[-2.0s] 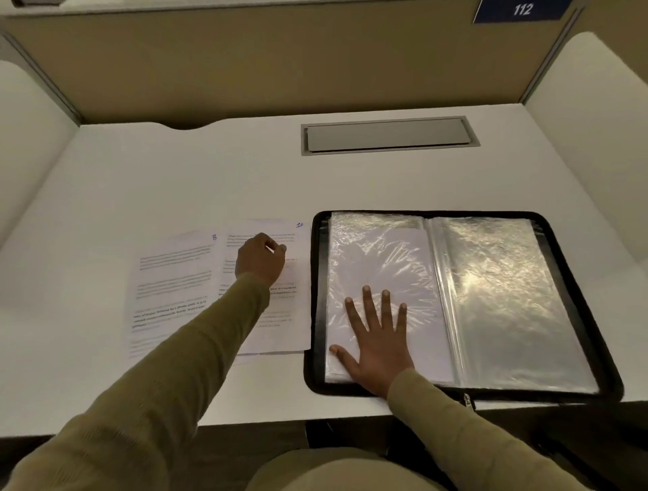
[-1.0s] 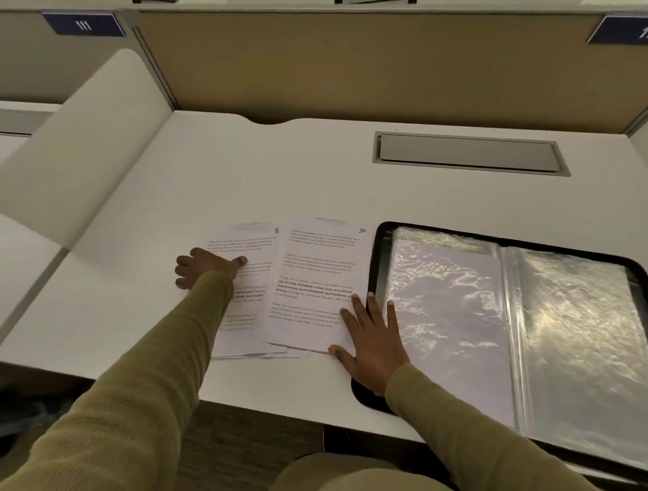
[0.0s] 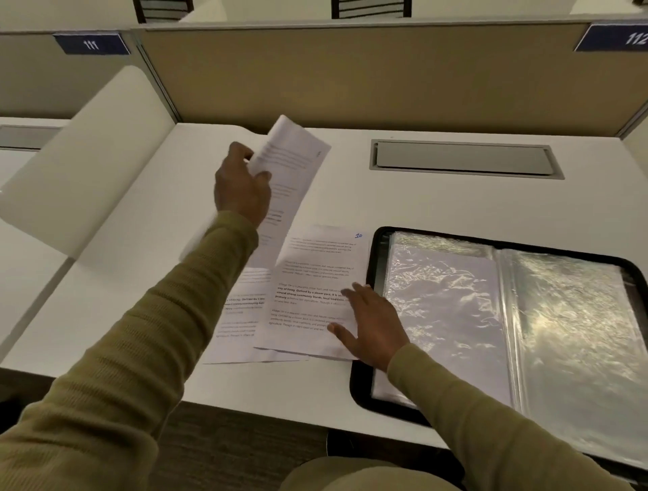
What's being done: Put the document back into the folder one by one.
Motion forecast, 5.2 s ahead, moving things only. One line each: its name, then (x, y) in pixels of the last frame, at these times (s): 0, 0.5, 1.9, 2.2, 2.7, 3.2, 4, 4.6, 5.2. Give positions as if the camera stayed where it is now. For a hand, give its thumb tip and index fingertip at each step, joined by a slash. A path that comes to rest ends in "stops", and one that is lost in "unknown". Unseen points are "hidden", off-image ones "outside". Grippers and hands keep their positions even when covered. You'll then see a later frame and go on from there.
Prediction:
printed sheet numbered 8: (275, 197) (496, 212) outside outside outside (619, 210) (591, 250) (586, 287) (608, 334)
left hand: (264, 169)/(252, 160) (459, 182)/(442, 167) (561, 254)/(559, 259) (574, 256)/(574, 257) (576, 257)/(571, 257) (532, 254)/(529, 250) (559, 219)/(546, 190) (554, 224)/(548, 224) (586, 268)/(575, 259)
right hand: (329, 323)/(344, 289) (499, 227)/(493, 222) outside outside (643, 208)/(647, 200) (616, 222)/(608, 216) (596, 249)/(592, 251) (611, 279)/(610, 267) (613, 275)/(614, 264)

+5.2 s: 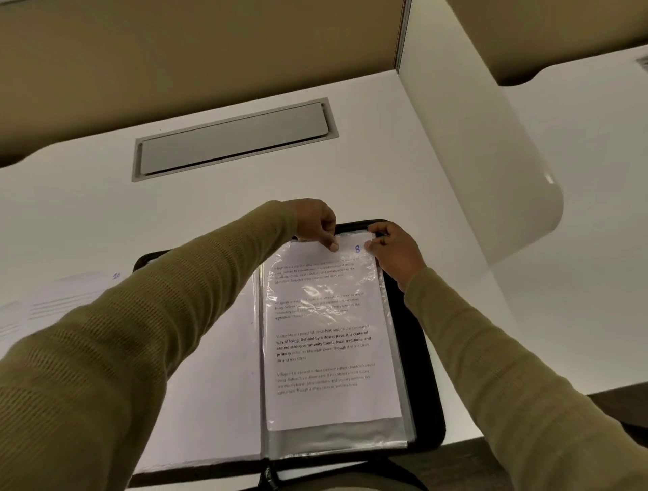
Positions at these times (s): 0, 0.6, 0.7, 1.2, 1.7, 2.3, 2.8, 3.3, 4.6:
printed sheet numbered 8: (327, 329) (331, 344) (331, 344) (288, 381) (213, 356) (199, 349) stops
printed sheet numbered 9: (2, 369) (2, 369) (2, 369) (2, 369) (2, 369) (2, 369) (17, 377) outside (252, 238)
left hand: (336, 246)/(326, 239) (325, 236)/(322, 226) (319, 237)/(313, 220) (249, 302)/(255, 309) (141, 289)/(141, 283) (74, 329)/(69, 318) outside outside (178, 235)/(186, 224)
right hand: (365, 243)/(367, 229) (360, 271)/(372, 253) (356, 283)/(371, 269) (237, 285)/(243, 294) (183, 333)/(211, 309) (146, 398)/(173, 338) (27, 458)/(61, 379) (19, 473)/(67, 386) (282, 242)/(280, 230)

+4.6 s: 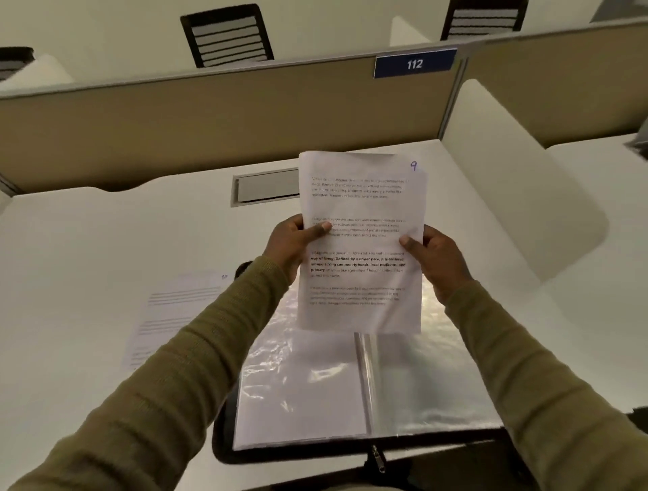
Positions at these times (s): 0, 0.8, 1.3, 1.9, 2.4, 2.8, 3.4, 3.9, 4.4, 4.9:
printed sheet numbered 9: (361, 243) (484, 160) (464, 144) (426, 168) (401, 199) (398, 206) (387, 231) (394, 256) (387, 264) (391, 311)
left hand: (329, 227)/(326, 223) (395, 264)/(391, 253) (394, 256)/(397, 255) (406, 261)/(411, 261) (408, 254)/(409, 246) (368, 257)/(369, 257) (388, 260)/(383, 257) (398, 250)/(391, 243) (398, 219)/(388, 198) (393, 239)/(391, 239)
right hand: (403, 238)/(398, 231) (505, 185)/(509, 173) (484, 178)/(492, 169) (447, 191)/(450, 190) (436, 203)/(433, 196) (432, 206)/(429, 199) (416, 223)/(411, 216) (424, 239)/(426, 237) (446, 284)/(449, 273) (447, 285)/(447, 278)

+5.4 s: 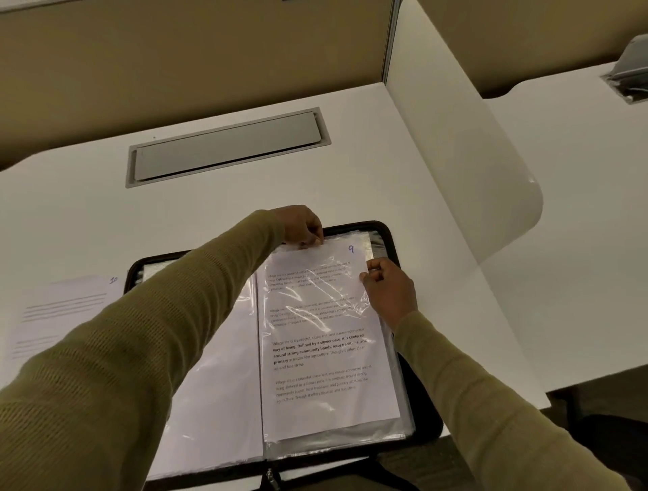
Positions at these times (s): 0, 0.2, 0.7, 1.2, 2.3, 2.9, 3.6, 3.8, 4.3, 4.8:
printed sheet numbered 9: (324, 334) (325, 331) (324, 349) (212, 366) (198, 351) stops
printed sheet numbered 10: (56, 314) (56, 314) (56, 314) (56, 314) (34, 380) outside (344, 279) (375, 227) (389, 108) (345, 111)
left hand: (320, 240)/(318, 242) (325, 248)/(317, 244) (307, 240)/(286, 222) (175, 354)/(174, 338) (26, 414)/outside outside (276, 301)/(269, 288) (301, 272)/(292, 240) (302, 246)/(304, 247) (308, 248)/(311, 248)
right hand: (365, 274)/(367, 269) (364, 272)/(366, 268) (334, 296)/(333, 306) (156, 395)/(181, 353) (133, 446)/(181, 370) (135, 409)/(179, 358) (387, 267)/(385, 255) (418, 220)/(414, 212) (410, 143)/(415, 126) (368, 152)/(372, 138)

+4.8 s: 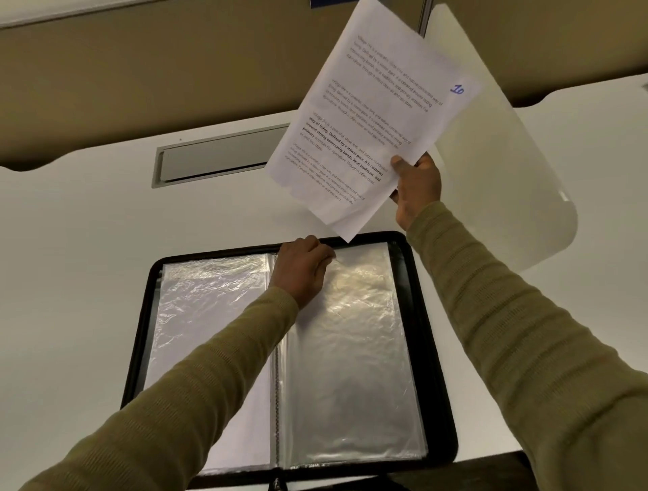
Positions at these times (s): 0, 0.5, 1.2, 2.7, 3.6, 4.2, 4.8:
printed sheet numbered 10: (370, 121) (357, 139) (335, 182) (334, 245) (334, 293) (335, 330) (340, 337)
left hand: (325, 257)/(328, 257) (332, 261)/(337, 258) (312, 269)/(306, 260) (339, 206)/(328, 175) (335, 222)/(334, 217) (341, 247)/(340, 248) (349, 257)/(341, 256)
right hand: (392, 162)/(396, 149) (384, 172)/(386, 159) (376, 182)/(373, 169) (369, 257)/(378, 242) (378, 265)/(384, 247) (377, 266)/(384, 248) (377, 268)/(386, 258)

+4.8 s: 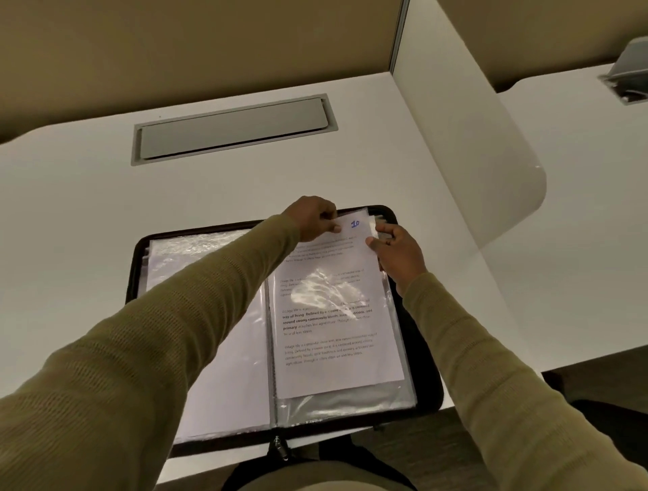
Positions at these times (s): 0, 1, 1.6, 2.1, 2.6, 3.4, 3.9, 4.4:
printed sheet numbered 9: (228, 359) (228, 359) (203, 341) (334, 319) hidden hidden hidden hidden
printed sheet numbered 10: (332, 304) (324, 328) (330, 330) hidden hidden hidden hidden hidden
black zip folder with clear sleeves: (273, 324) (264, 332) (268, 334) (268, 331) (271, 326) (268, 324) (269, 327) (267, 336)
left hand: (339, 228)/(331, 227) (229, 409)/(208, 355) (234, 413)/(193, 382) (309, 428)/(285, 383) (250, 397)/(194, 384) (245, 396)/(197, 384) (211, 394)/(161, 367) (316, 440)/(305, 422)
right hand: (366, 238)/(374, 228) (355, 357)/(374, 343) (382, 368)/(395, 328) (381, 345)/(380, 366) (381, 350)/(388, 347) (380, 337)/(386, 348) (376, 347)/(393, 322) (339, 309)/(325, 307)

